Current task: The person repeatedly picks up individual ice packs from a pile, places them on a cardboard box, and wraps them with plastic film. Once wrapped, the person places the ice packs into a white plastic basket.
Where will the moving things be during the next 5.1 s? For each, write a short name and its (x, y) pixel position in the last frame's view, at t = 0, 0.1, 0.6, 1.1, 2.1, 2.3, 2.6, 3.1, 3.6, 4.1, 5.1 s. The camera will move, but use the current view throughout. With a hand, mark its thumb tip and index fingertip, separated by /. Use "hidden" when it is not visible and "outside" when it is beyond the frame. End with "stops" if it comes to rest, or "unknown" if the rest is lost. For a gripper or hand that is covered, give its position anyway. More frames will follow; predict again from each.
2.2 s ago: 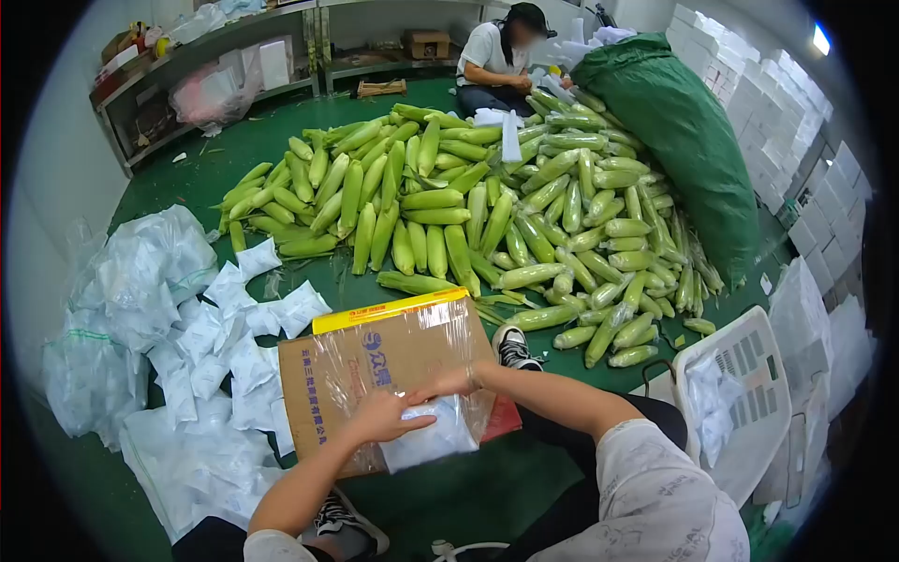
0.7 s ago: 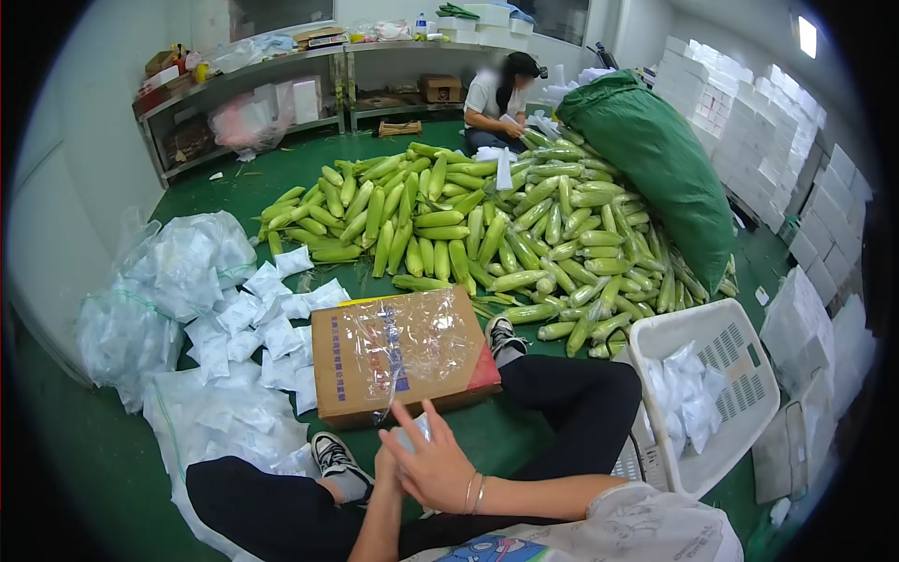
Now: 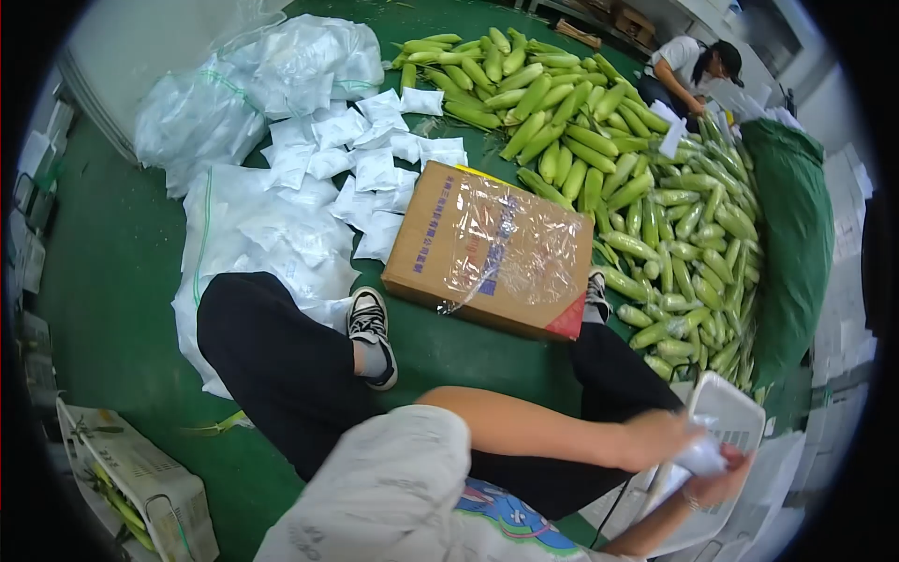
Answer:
white ice pack: (701, 454) (715, 467) hidden hidden hidden hidden hidden hidden hidden hidden hidden
white ice pack: (379, 235) (379, 235) (386, 229) (365, 229) (514, 256) (487, 245) (567, 247) (526, 257) (517, 253) (532, 272) (519, 291)
clear plastic film: (506, 250) (506, 250) (506, 250) (515, 252) (526, 254) (524, 252) (519, 238) (521, 227) stops
left hand: (663, 449)/(688, 426) (690, 442)/(708, 433) (392, 231)/(363, 223) (371, 215)/(364, 221) (496, 287)/(498, 236) (473, 274)/(473, 224) (535, 265)/(550, 216) (499, 280)/(528, 241) (468, 267)/(454, 273) (511, 278)/(533, 260) (523, 298)/(534, 254)
right hand: (741, 460)/(729, 449) (752, 469)/(745, 457) (709, 355)/(707, 356) (560, 299)/(565, 289) (568, 302)/(571, 307) (582, 304)/(578, 307) (564, 336)/(559, 339) (521, 283)/(532, 267) (527, 295)/(534, 244) (535, 299)/(525, 255) (525, 316)/(517, 273)

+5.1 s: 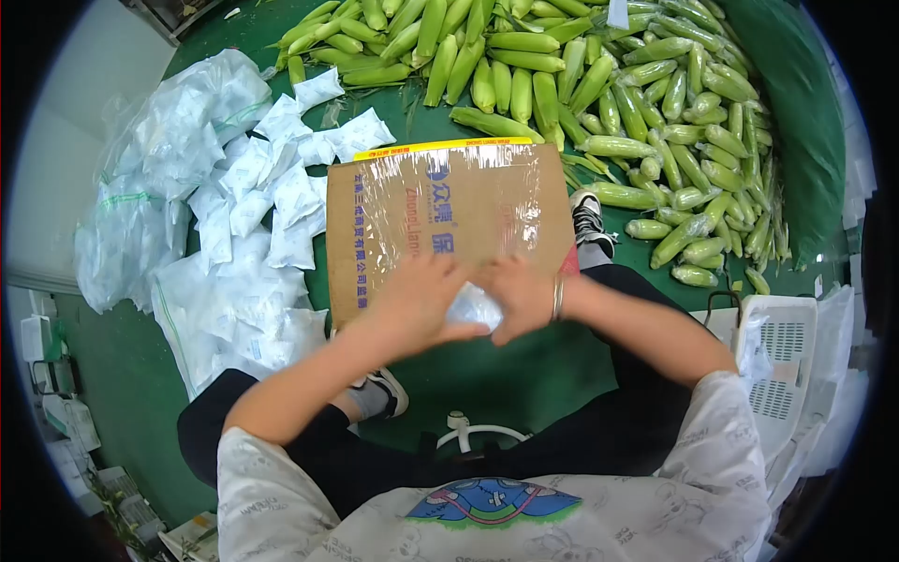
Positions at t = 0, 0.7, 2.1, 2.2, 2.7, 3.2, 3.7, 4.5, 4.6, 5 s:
white ice pack: (473, 308) (476, 440) (765, 420) (792, 381) hidden hidden hidden hidden hidden hidden
white ice pack: (291, 244) (291, 244) (291, 244) (291, 244) (292, 238) (414, 167) (475, 239) (467, 276) (470, 266) (478, 266)
clear plastic film: (461, 204) (451, 221) (446, 224) (446, 224) (446, 224) (465, 229) (449, 188) stops
left hand: (478, 324)/(472, 260) (519, 412)/(503, 425) (713, 436)/(741, 403) (697, 365)/(714, 332) (313, 250)/(271, 230) (403, 224)/(369, 160) (449, 278)/(481, 211) (465, 267)/(459, 259) (472, 289)/(470, 262) (451, 291)/(471, 250)
right hand: (497, 327)/(471, 273) (448, 284)/(432, 252) (813, 374)/(803, 388) (829, 380)/(822, 392) (584, 263)/(591, 266) (536, 288)/(530, 271) (489, 234)/(491, 225) (485, 300)/(456, 244) (484, 295)/(461, 244) (527, 264)/(513, 243)

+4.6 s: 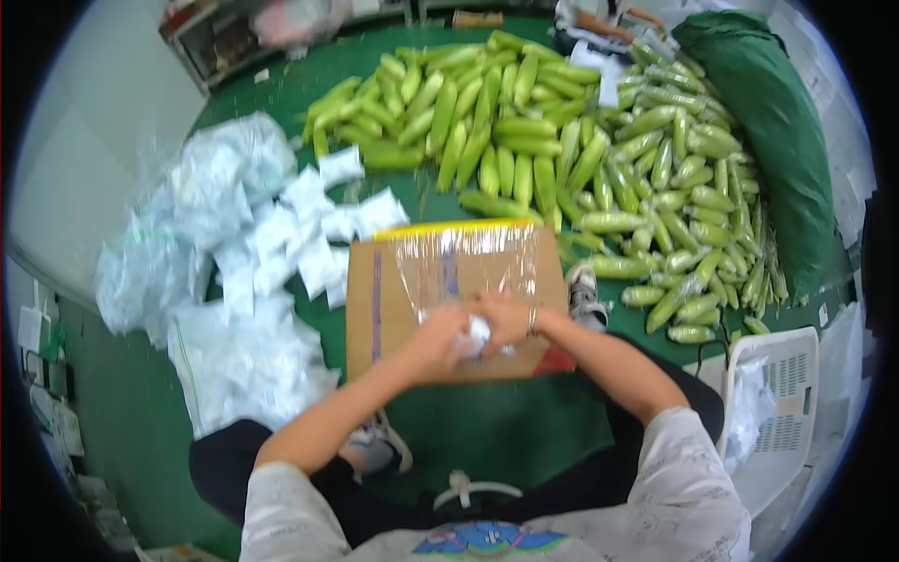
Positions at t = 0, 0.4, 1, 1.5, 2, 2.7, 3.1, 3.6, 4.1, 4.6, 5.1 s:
white ice pack: (473, 333) (480, 335) (450, 402) (475, 338) (469, 383) (458, 458) (511, 525) (775, 457) hidden hidden hidden
white ice pack: (320, 264) (320, 264) (320, 264) (320, 264) (320, 264) (320, 264) (320, 264) (320, 264) (317, 258) (426, 254) (468, 324)
clear plastic film: (464, 267) (460, 271) (459, 290) (453, 268) (454, 294) (458, 301) (458, 301) (458, 301) (458, 301) (474, 310) (453, 271)
left hand: (474, 351)/(473, 328) (456, 354)/(474, 319) (469, 409)/(476, 388) (495, 328)/(468, 307) (488, 517)/(505, 529) (428, 418)/(433, 398) (539, 494)/(532, 518) (746, 487)/(764, 462) (337, 258)/(293, 265) (428, 296)/(397, 234) (457, 360)/(477, 293)
right hand: (486, 358)/(466, 315) (523, 330)/(511, 313) (487, 412)/(480, 375) (471, 317)/(470, 314) (461, 359)/(449, 327) (474, 479)/(476, 457) (541, 522)/(550, 524) (787, 436)/(782, 427) (631, 353)/(633, 347) (531, 366)/(524, 357) (483, 315)/(479, 297)

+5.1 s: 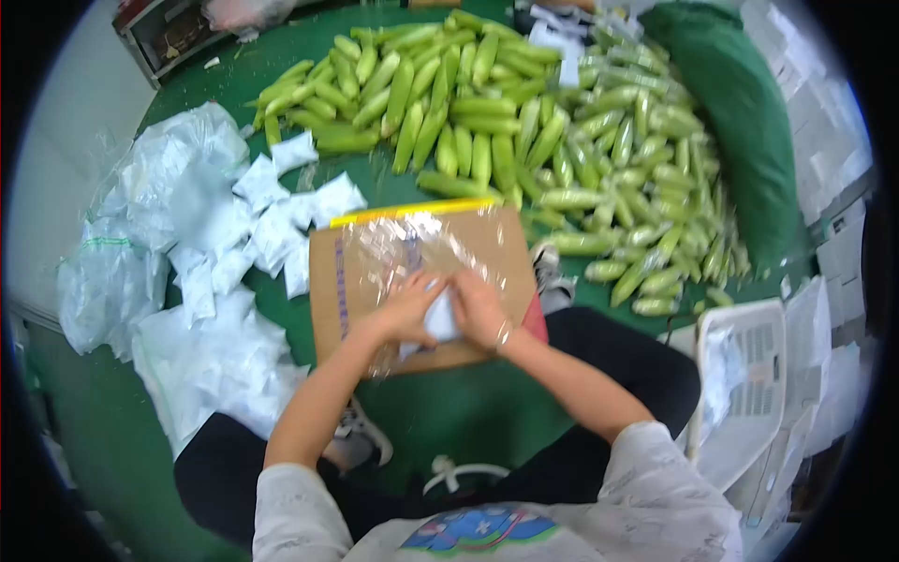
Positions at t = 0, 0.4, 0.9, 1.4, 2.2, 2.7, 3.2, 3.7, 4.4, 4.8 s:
white ice pack: (438, 309) (429, 314) (441, 345) (459, 321) (437, 364) (446, 305) (478, 473) (502, 482) (484, 517) (663, 418)
clear plastic film: (419, 256) (416, 259) (427, 260) (421, 259) (423, 267) (418, 245) (419, 280) (425, 285) stops
left hand: (430, 346)/(445, 277) (393, 369)/(364, 361) (452, 325)/(440, 314) (432, 345)/(446, 309) (442, 359)/(441, 313) (454, 295)/(422, 277) (500, 457)/(498, 470) (486, 450)/(517, 477) (514, 476)/(521, 481) (624, 453)/(640, 421)
right hand: (454, 299)/(449, 281) (475, 333)/(439, 281) (463, 363)/(439, 312) (492, 346)/(480, 319) (475, 387)/(464, 327) (434, 271)/(424, 282) (420, 340)/(414, 296) (564, 439)/(518, 463) (476, 536)/(482, 527) (676, 389)/(664, 383)

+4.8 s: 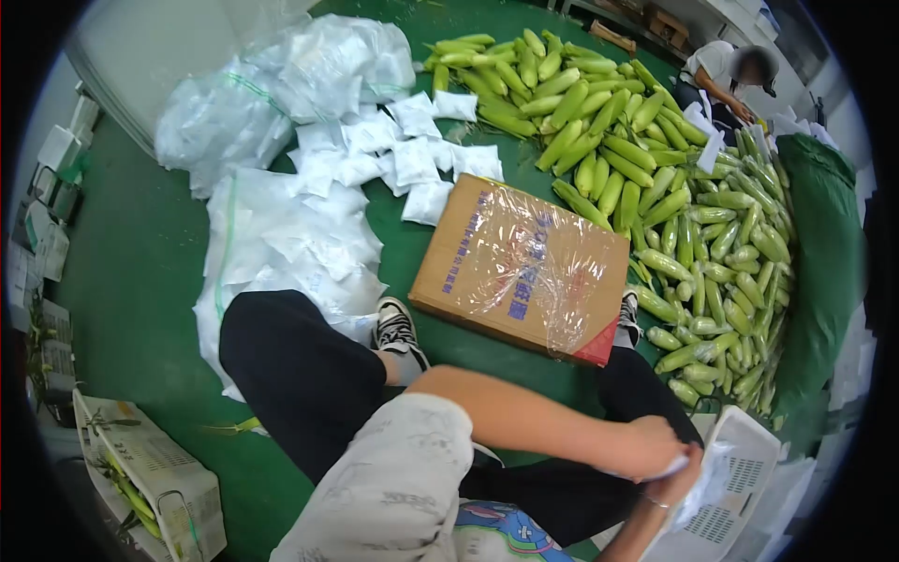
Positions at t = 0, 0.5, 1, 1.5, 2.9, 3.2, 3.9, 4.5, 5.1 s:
white ice pack: (414, 162) (417, 153) (546, 190) (549, 288) (548, 332) (510, 347) (520, 413) (544, 409) (689, 457)
clear plastic film: (534, 274) (534, 274) (537, 280) (538, 240) (547, 258) (535, 262) (542, 280) (536, 269) (536, 269)
left hand: (641, 470)/(664, 448) (431, 165)/(390, 148) (523, 222)/(525, 164) (524, 308)/(564, 259) (535, 344)/(556, 320) (530, 349)/(528, 331) (546, 394)/(521, 404) (539, 401)/(532, 379) (675, 477)/(673, 453)
right hand: (690, 446)/(683, 438) (732, 399)/(721, 404) (564, 355)/(571, 331) (564, 280)/(573, 264) (563, 333)/(565, 309) (544, 376)/(554, 324) (538, 298)/(524, 282) (597, 383)/(587, 388) (720, 460)/(726, 444)

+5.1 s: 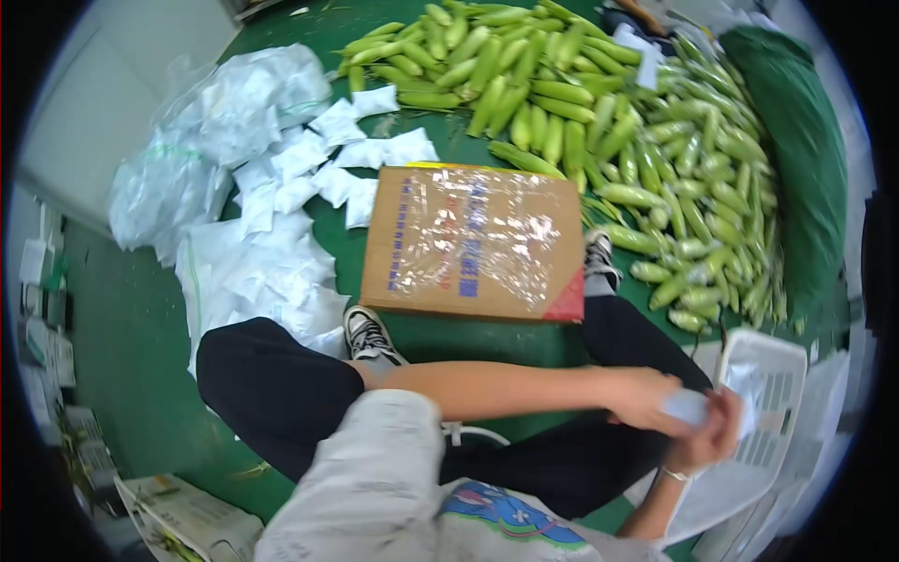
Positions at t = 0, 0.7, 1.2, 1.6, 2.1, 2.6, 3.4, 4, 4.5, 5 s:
white ice pack: (361, 201) (357, 222) (492, 202) (489, 260) (493, 254) (504, 276) (474, 321) (489, 365) (504, 420) (493, 386)
clear plastic film: (485, 239) (485, 239) (492, 246) (487, 205) (478, 214) (490, 212) (496, 227) (488, 238) stops
left hand: (671, 438)/(667, 408) (377, 212)/(346, 201) (460, 232)/(462, 173) (465, 284)/(485, 226) (408, 290)/(403, 300) (481, 292)/(510, 254) (485, 309)/(495, 270) (518, 328)/(490, 348) (503, 403)/(519, 426) (497, 370)/(509, 368)
right hand: (724, 408)/(729, 388) (567, 290)/(568, 269) (551, 304)/(541, 291) (504, 265)/(505, 234) (514, 289)/(509, 229) (512, 292)/(499, 261) (510, 348)/(503, 286) (481, 264)/(468, 257) (558, 373)/(524, 392) (473, 450)/(471, 415)

